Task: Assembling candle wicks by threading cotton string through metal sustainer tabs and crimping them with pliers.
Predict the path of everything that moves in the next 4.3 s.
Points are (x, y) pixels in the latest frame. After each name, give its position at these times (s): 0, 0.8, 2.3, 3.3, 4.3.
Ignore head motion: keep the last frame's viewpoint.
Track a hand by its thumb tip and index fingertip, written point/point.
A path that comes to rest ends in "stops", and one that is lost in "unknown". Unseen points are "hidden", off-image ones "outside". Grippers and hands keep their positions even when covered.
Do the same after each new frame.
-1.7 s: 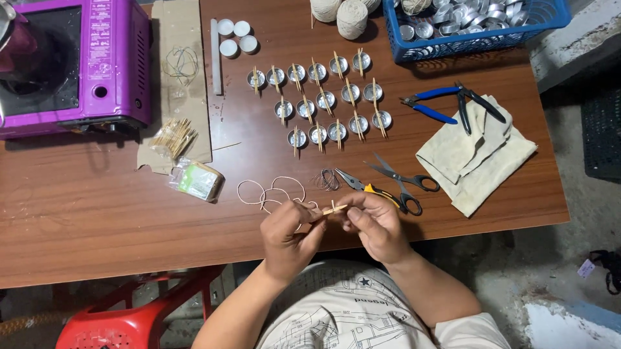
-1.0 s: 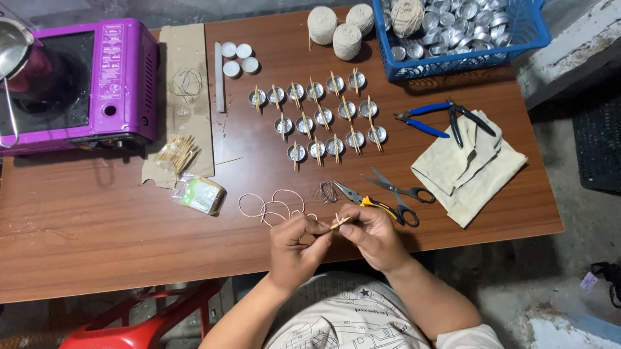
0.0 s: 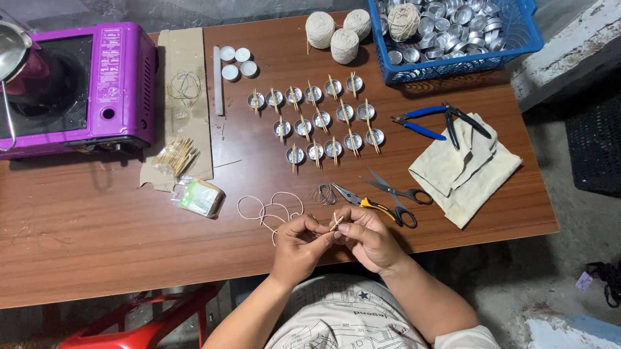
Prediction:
toothpick wick holder with short wick: (336, 224) (333, 219) (324, 215) (332, 218) (334, 220)
left hand: (338, 235)/(326, 231) (337, 234)/(328, 229) (328, 220)/(328, 216) (328, 221)/(328, 220) (332, 226)/(330, 222)
right hand: (341, 225)/(336, 225) (330, 224)/(336, 230) (327, 217)/(323, 213) (336, 213)/(334, 214) (342, 213)/(338, 215)

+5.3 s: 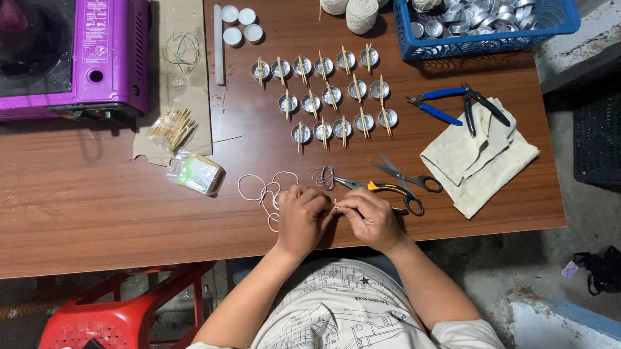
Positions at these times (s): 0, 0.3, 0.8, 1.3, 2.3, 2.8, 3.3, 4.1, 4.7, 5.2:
yellow and black needle-nose pliers: (372, 187) (372, 187) (372, 187) (372, 187) (376, 191) (353, 212) (353, 211) (355, 203) (378, 198) (348, 206)
right hand: (339, 203)/(336, 206) (341, 200)/(337, 204) (340, 200)/(338, 203) (340, 203)/(339, 202) (381, 214)/(390, 184) (362, 237)/(358, 205) (362, 232)/(360, 201) (353, 218)/(369, 212) (375, 208)/(377, 216) (348, 219)/(345, 197)

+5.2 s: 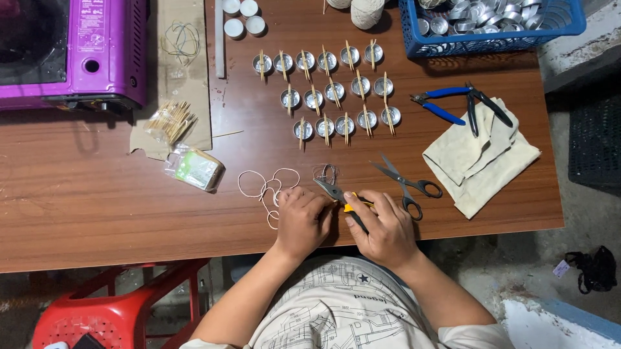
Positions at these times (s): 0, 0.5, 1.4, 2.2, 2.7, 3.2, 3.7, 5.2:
yellow and black needle-nose pliers: (349, 204) (358, 203) (349, 205) (349, 205) (371, 191) (367, 188) stops
right hand: (349, 217)/(346, 195) (357, 218)/(357, 196) (348, 217)/(343, 199) (347, 217)/(344, 198) (365, 201)/(370, 177) (359, 203)/(366, 180) (351, 201)/(347, 185) (346, 182)/(342, 185)

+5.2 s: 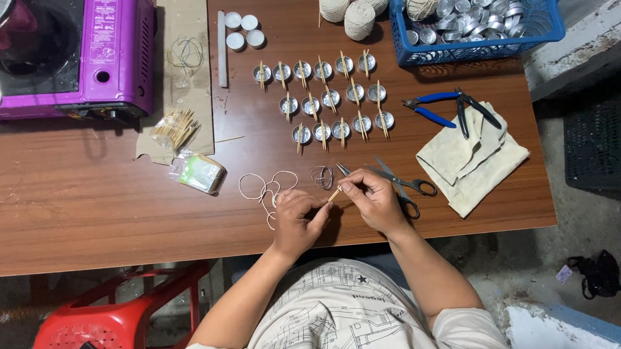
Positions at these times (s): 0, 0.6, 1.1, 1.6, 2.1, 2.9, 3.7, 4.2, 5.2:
toothpick wick holder with short wick: (335, 194) (332, 197) (333, 192) (333, 191) (333, 192) (330, 195) (265, 123) (265, 104) (264, 104)
aluminium tealight cup: hidden hidden hidden hidden outside (284, 106) (269, 105) stops
left hand: (330, 204)/(327, 204) (331, 204)/(331, 205) (334, 202)/(330, 205) (333, 201)/(329, 205) (333, 202)/(328, 206) (329, 200)/(328, 198) (269, 130)/(264, 128) (264, 114)/(262, 114) (269, 122)/(258, 111)
right hand: (342, 181)/(339, 184) (335, 192)/(332, 191) outside (447, 10)/(454, 20) outside (287, 109)/(288, 113) (346, 205)/(340, 191) (309, 259)/(302, 249) (306, 253)/(302, 245)

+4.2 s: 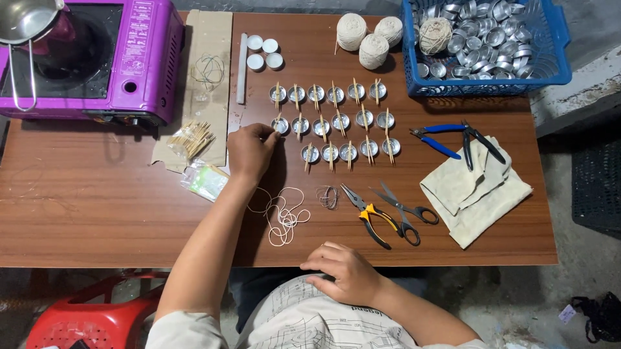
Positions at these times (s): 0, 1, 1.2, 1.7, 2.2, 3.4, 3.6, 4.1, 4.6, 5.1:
long white cotton string: (282, 215) (282, 215) (282, 215) (282, 215) (282, 215) (283, 217) (284, 219) (280, 222) (286, 217) (262, 219)
left hand: (276, 133)/(274, 132) (280, 140)/(271, 129) (278, 137)/(272, 128) (283, 138)/(278, 134) (289, 141)/(277, 134) (258, 213)/(259, 214) (259, 216)/(261, 213) (253, 224)/(256, 219) (271, 198)/(270, 199) (308, 238)/(310, 236)
right hand: (307, 278)/(302, 267) (305, 271)/(302, 263) (306, 271)/(302, 263) (306, 271)/(302, 263) (306, 270)/(304, 262) (304, 270)/(303, 264) (304, 270)/(303, 264) (305, 269)/(303, 267) (307, 269)/(305, 267) (320, 243)/(319, 223)

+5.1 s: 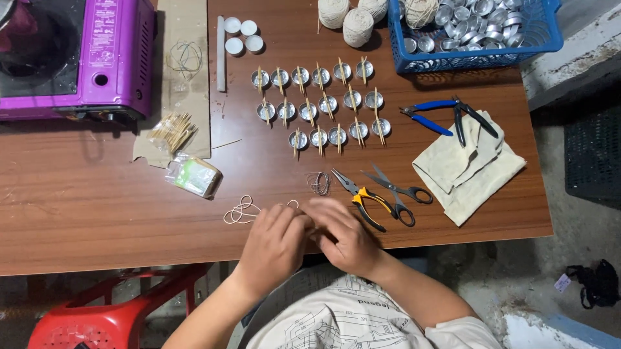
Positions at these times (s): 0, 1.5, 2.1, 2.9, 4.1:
long white cotton string: (250, 210) (276, 170) (318, 174) (328, 174) (334, 168)
left hand: (302, 227)/(304, 225) (43, 241)/(42, 226) (305, 223)/(287, 210) (302, 215)/(298, 219) (180, 130)/(178, 124)
right hand: (314, 231)/(312, 211) (506, 122)/(499, 120) (343, 230)/(340, 240) (369, 192)/(363, 194) (310, 223)/(305, 222)

